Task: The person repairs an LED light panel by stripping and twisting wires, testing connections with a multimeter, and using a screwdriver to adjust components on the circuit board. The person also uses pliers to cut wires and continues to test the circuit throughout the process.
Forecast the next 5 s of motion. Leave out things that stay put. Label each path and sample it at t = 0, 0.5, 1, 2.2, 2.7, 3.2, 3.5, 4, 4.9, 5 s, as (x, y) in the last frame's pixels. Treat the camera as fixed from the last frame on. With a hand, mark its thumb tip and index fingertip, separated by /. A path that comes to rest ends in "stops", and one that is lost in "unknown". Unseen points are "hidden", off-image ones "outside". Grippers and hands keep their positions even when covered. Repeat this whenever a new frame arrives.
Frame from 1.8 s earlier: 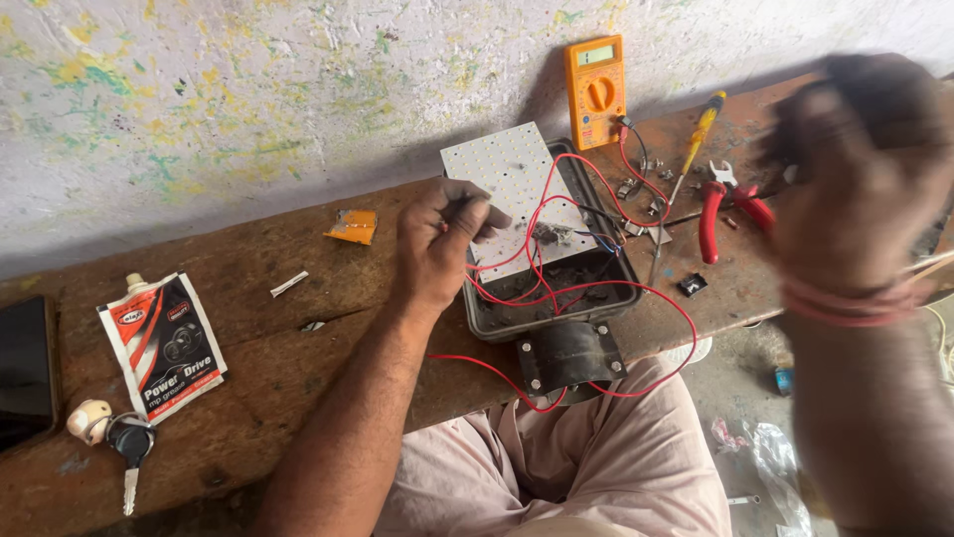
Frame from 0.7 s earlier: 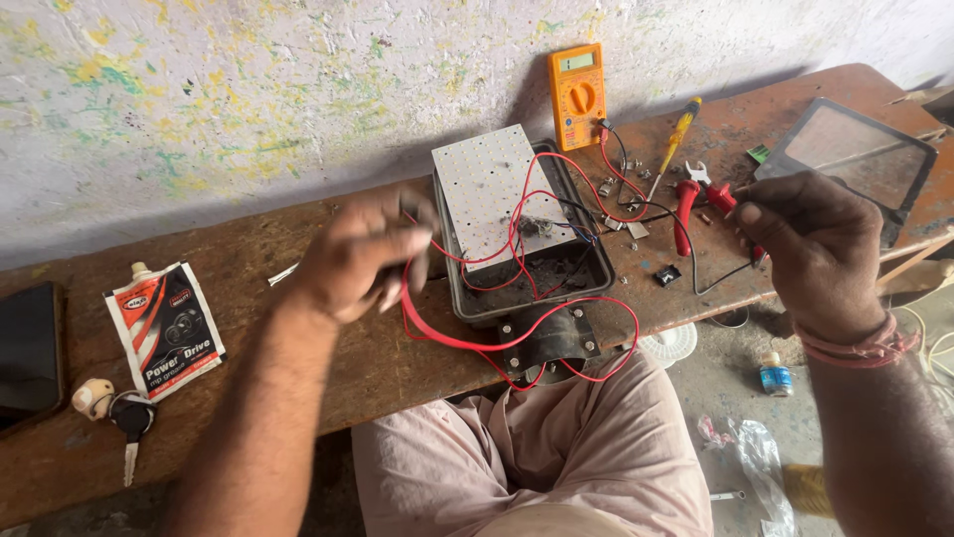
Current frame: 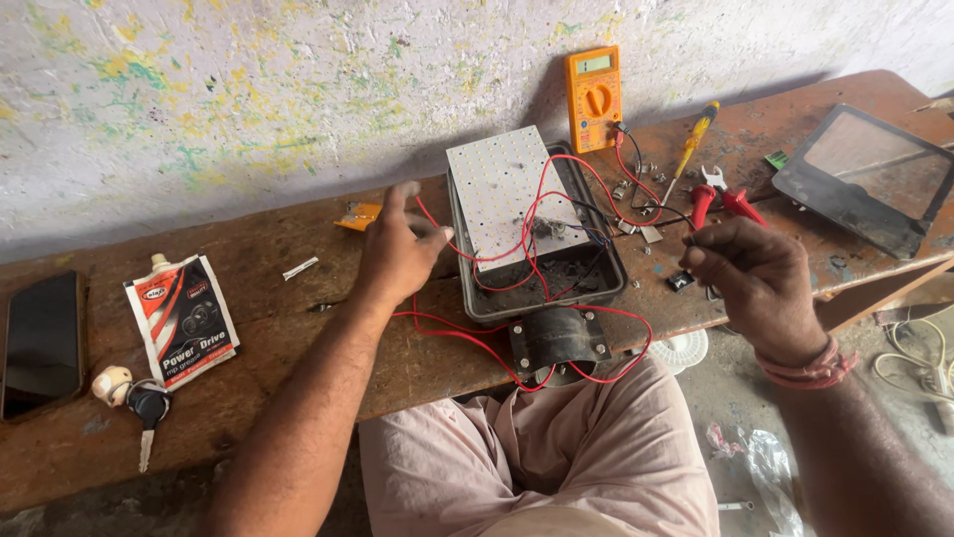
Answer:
red multimeter test lead: (549, 164) (554, 163) (537, 154) (585, 160) (584, 161) (583, 163) (582, 160) (572, 163) (565, 193) (571, 158)
black multimeter test lead: (678, 218) (698, 219) (689, 233) (654, 238) (659, 236) (658, 238) (656, 235) (655, 257) (629, 285) (624, 137)
left hand: (449, 229)/(415, 183) (445, 208)/(417, 181) (388, 96)/(379, 81) (538, 217)/(537, 214) (534, 223)/(529, 221) (532, 223)/(527, 222) (529, 221)/(524, 220) stops
right hand: (693, 257)/(693, 247) (662, 272)/(664, 265) (647, 274)/(647, 268) (548, 228)/(555, 221) (543, 242)/(547, 229) (542, 239)/(547, 228) (548, 229)/(555, 223) (601, 99)/(603, 94) (567, 156)/(569, 152) (545, 222)/(554, 201)

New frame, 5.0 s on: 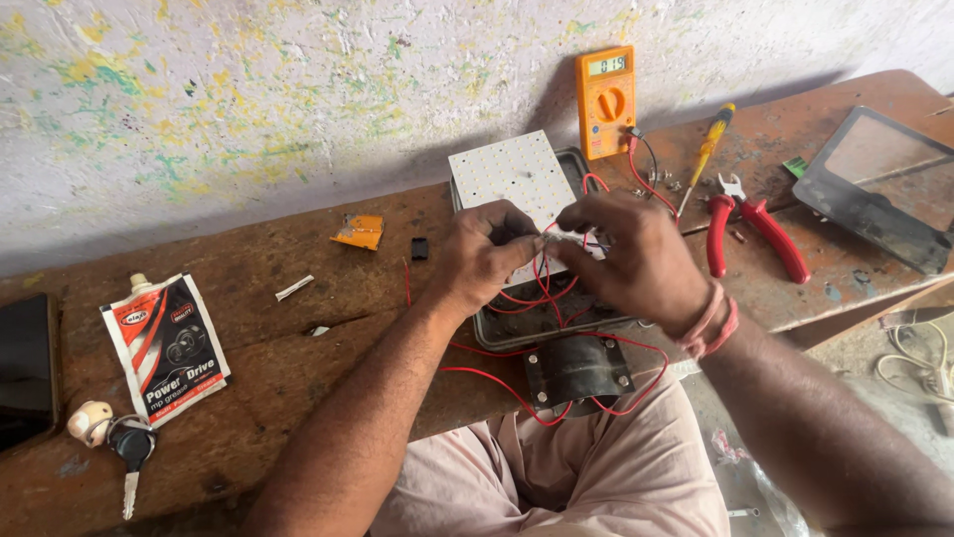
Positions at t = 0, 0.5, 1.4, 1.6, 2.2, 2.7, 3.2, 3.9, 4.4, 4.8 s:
red multimeter test lead: (589, 179) (588, 219) (623, 204) (612, 210) (625, 209) (614, 209) (614, 213) (621, 223) (616, 205) (643, 195)
black multimeter test lead: (650, 161) (650, 166) (656, 186) (656, 187) (673, 256) (666, 264) (670, 266) (674, 267) (694, 258) (688, 256)
long red wire: (650, 348) (650, 348) (650, 348) (622, 339) (519, 341) (499, 345) (499, 347) (647, 381) stops
long red wire: (465, 370) (465, 370) (465, 370) (465, 370) (465, 370) (465, 370) (465, 370) (457, 374) (503, 372) (505, 358)
left hand: (539, 243)/(532, 242) (531, 228)/(531, 225) (417, 362)/(385, 344) (406, 405)/(384, 347) (427, 252)/(422, 246) (514, 263)/(521, 249) (482, 277)/(480, 278) (432, 290)/(428, 293) (523, 269)/(523, 265) (541, 273)/(541, 263)
right hand: (563, 253)/(573, 230) (597, 215)/(600, 205) (602, 283)/(602, 270) (597, 300)/(595, 289) (578, 313)/(578, 307) (561, 327)/(554, 317) (554, 331)/(547, 320) (550, 316)/(545, 304) (562, 248)/(553, 228) (564, 236)/(565, 234)

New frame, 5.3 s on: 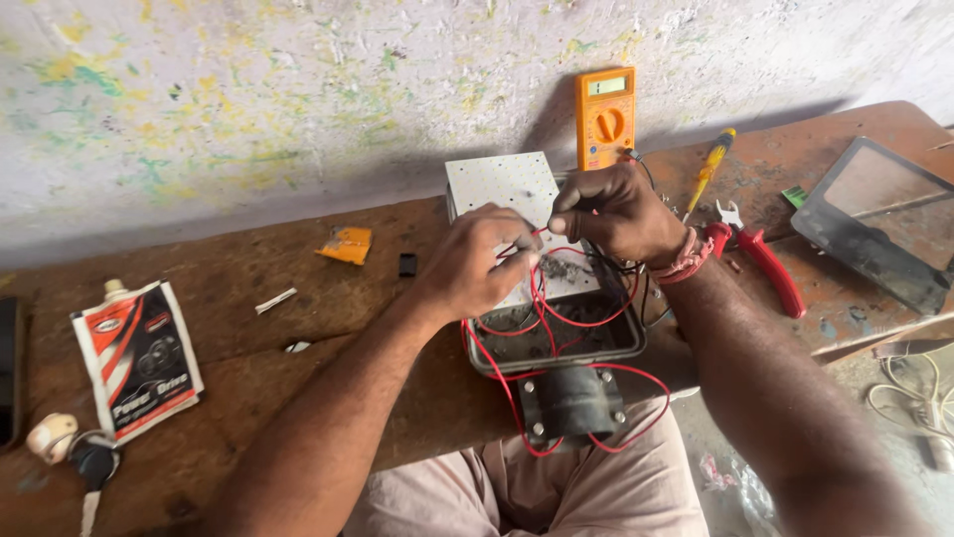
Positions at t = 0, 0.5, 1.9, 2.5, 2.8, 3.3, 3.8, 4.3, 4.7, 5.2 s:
red multimeter test lead: (604, 321) (605, 293) (612, 298) (611, 297) (617, 291) (605, 285) (613, 293) stops
black multimeter test lead: (645, 298) (685, 208) (647, 278) (651, 283) (653, 280) (648, 286) (656, 163) stops
long red wire: (489, 358) (492, 314) (493, 325) (500, 330) (504, 322) (492, 328) (492, 329) (493, 335) stops
left hand: (534, 259)/(531, 255) (530, 236)/(527, 235) (537, 236)/(528, 235) (539, 239)/(532, 239) (535, 236)/(530, 229) (530, 204)/(521, 207) (539, 206)/(536, 203) (535, 212)/(532, 205) (513, 206)/(523, 196) (530, 215)/(529, 208)
right hand: (555, 225)/(563, 227) (556, 216)/(571, 223) (571, 226)/(574, 203) (570, 221)/(569, 216) (571, 220)/(575, 218) (566, 236)/(570, 237) (562, 236)/(561, 238) stops

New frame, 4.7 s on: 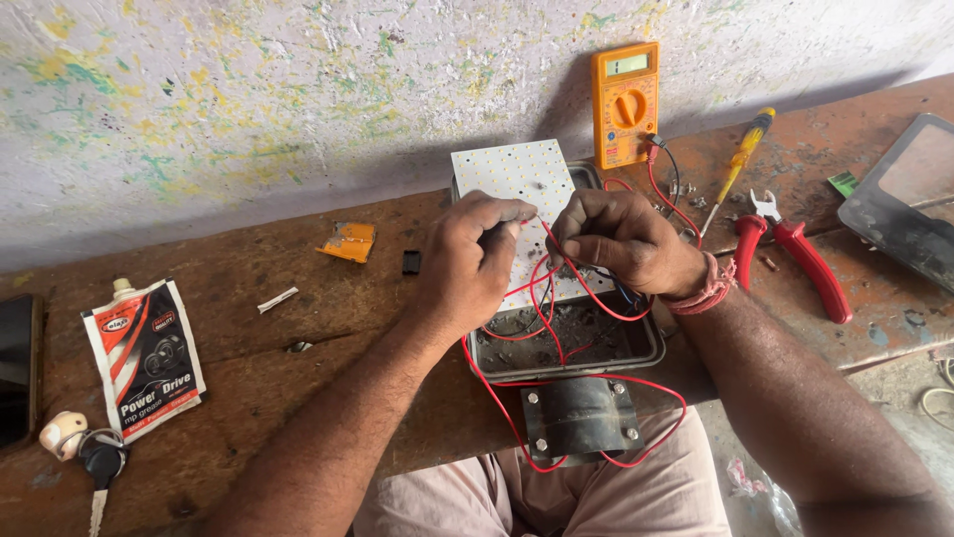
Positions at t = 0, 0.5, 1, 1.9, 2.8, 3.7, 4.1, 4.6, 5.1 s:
red multimeter test lead: (623, 318) (620, 318) (620, 318) (619, 309) (606, 327) stops
black multimeter test lead: (677, 179) (676, 179) (676, 178) (660, 284) (671, 169) stops
long red wire: (480, 376) (480, 378) (479, 376) (498, 358) (503, 362) stops
left hand: (513, 223)/(524, 212) (531, 232)/(531, 225) (504, 225)/(505, 184) (538, 255)/(532, 250) (553, 254)/(547, 248) (547, 255)/(540, 259) stops
right hand: (568, 247)/(571, 252) (566, 252)/(565, 253) (572, 251)/(573, 254) (608, 204)/(609, 198) (570, 251)/(590, 232) (568, 267)/(580, 245) stops

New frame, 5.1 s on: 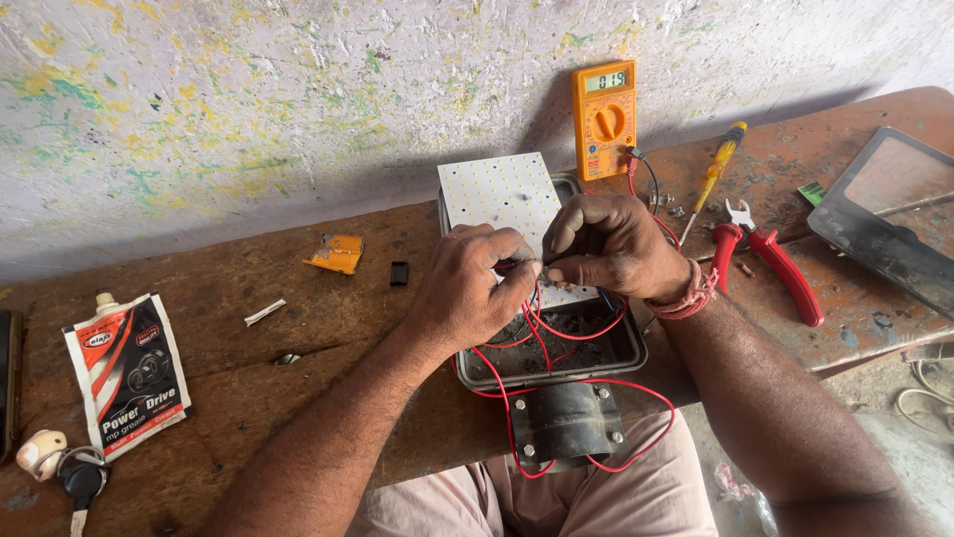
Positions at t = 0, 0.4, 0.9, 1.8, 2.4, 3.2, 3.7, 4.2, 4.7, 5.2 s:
red multimeter test lead: (589, 336) (588, 336) (588, 336) (589, 335) (588, 336) (588, 336) (588, 336) (602, 315) (561, 122) (581, 197)
black multimeter test lead: (654, 185) (654, 186) (653, 185) (653, 185) (652, 186) (653, 186) (653, 186) (632, 271) (703, 253) (720, 271)
long red wire: (493, 370) (493, 371) (494, 370) (493, 373) (493, 374) (492, 373) (492, 375) (480, 369) (461, 349) (466, 358)
left hand: (533, 268)/(523, 268) (533, 269)/(521, 269) (533, 268)/(521, 268) (533, 270)/(523, 266) (532, 271)/(522, 271) (531, 272)/(519, 271) (530, 278)/(512, 276) (515, 232)/(509, 239) (433, 190)/(439, 188) (473, 216)/(475, 217)
right hand: (556, 279)/(562, 255) (555, 279)/(562, 256) (555, 279)/(561, 255) (553, 282)/(558, 258) (555, 282)/(557, 259) (553, 281)/(558, 259) (553, 283)/(556, 262) (610, 180)/(624, 165) (788, 109)/(803, 84) outside/(902, 85)

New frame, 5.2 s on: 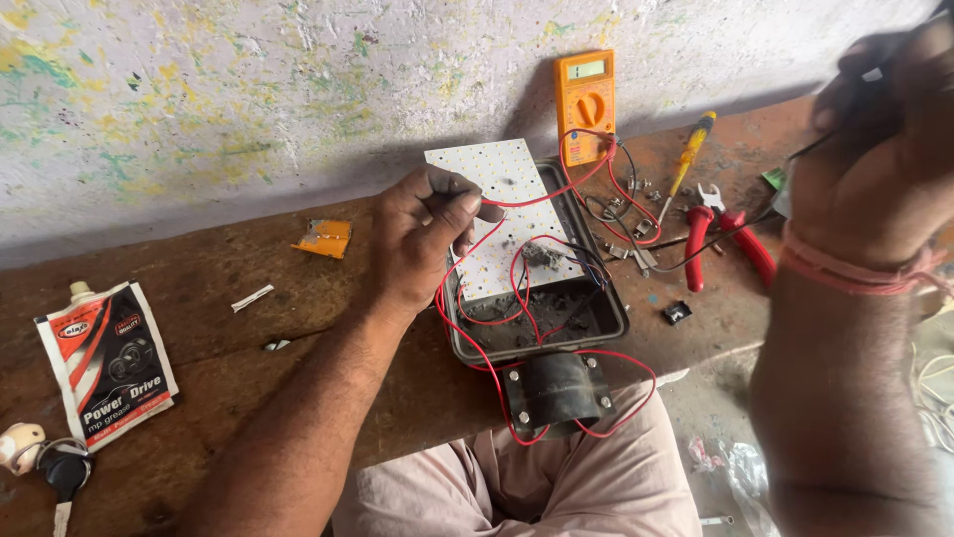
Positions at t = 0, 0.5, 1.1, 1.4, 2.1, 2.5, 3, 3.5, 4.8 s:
red multimeter test lead: (574, 182) (564, 156) (572, 165) (574, 160) (574, 159) (571, 164) (566, 173) (569, 175) (575, 186)
black multimeter test lead: (701, 251) (707, 251) (719, 285) (715, 273) (724, 269) (629, 181) (637, 223) (642, 226) (651, 228)
long red wire: (630, 358) (630, 358) (643, 421) (647, 416) (645, 422) (630, 359) (616, 360) (626, 360) (626, 360)
long red wire: (465, 339) (482, 358) (505, 350) (500, 352) (500, 353) (439, 372) (439, 372) (437, 370) (467, 372)
left hand: (471, 201)/(473, 202) (514, 241)/(513, 239) (499, 216)/(506, 227) (510, 240)/(526, 229) (519, 246)/(521, 245) (507, 261)/(508, 257) (454, 221)/(452, 225) (408, 262)/(406, 276) (461, 273)/(455, 273)
right hand: (899, 58)/(856, 81) (542, 272)/(544, 263) (542, 292)/(552, 287) (539, 297)/(544, 285) (544, 281)/(555, 278) (528, 225)/(531, 217) (491, 226)/(495, 228) (501, 246)/(502, 239) (499, 253)/(494, 239)

